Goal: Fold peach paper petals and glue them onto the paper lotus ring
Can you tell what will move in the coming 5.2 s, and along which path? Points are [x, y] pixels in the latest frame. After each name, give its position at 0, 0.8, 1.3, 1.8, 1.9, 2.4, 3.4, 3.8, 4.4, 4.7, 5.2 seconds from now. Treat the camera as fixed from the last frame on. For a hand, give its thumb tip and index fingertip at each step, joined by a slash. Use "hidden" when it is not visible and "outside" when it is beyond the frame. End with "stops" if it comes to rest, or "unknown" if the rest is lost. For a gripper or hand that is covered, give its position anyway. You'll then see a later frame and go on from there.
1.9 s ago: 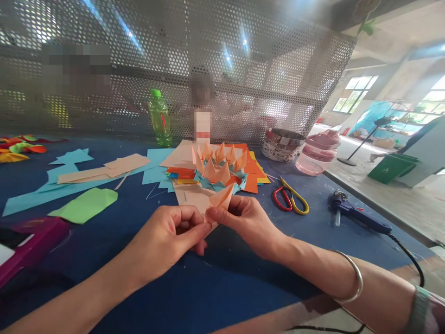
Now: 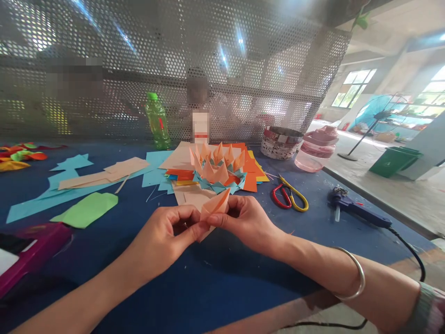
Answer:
folded peach paper petal: [215, 209] [207, 199] [211, 205] [202, 202] [202, 202] [200, 212] [197, 202] [188, 197] [186, 196] [182, 196] [167, 191]
dark blue hot glue gun: [357, 209] [357, 209] [357, 209] [357, 209] [357, 209] [357, 209] [357, 209] [354, 203] [351, 195] [329, 174] [213, 204]
left hand: [212, 223]/[205, 237] [211, 215]/[198, 234] [211, 220]/[207, 237] [205, 208]/[202, 218] [206, 209]/[205, 218] [205, 213]/[204, 220] [195, 206]/[192, 199] [186, 190]/[188, 194] [188, 194]/[186, 193] [186, 192]/[185, 197] [173, 183]/[173, 189]
right hand: [205, 220]/[209, 224] [214, 209]/[211, 201] [208, 215]/[208, 196] [205, 214]/[207, 206] [203, 217]/[209, 223] [202, 228]/[214, 240] [208, 222]/[213, 226] [320, 193]/[308, 188] [355, 203]/[353, 192] [314, 183]/[310, 183] [205, 215]/[218, 214]

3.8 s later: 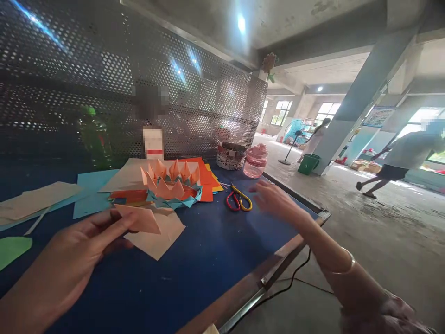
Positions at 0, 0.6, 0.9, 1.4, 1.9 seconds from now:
folded peach paper petal: [141, 220] [139, 220] [134, 221] [115, 219] [117, 219]
dark blue hot glue gun: [279, 199] [279, 194] [259, 182] [169, 221] [172, 230]
left hand: [139, 214]/[141, 217] [141, 217]/[139, 217] [139, 216]/[138, 221] [123, 209]/[123, 215] [127, 211]/[125, 221]
right hand: [256, 196]/[250, 194] [280, 199]/[279, 192] [251, 189]/[251, 190] [161, 234]/[174, 230] [168, 243]/[184, 238]

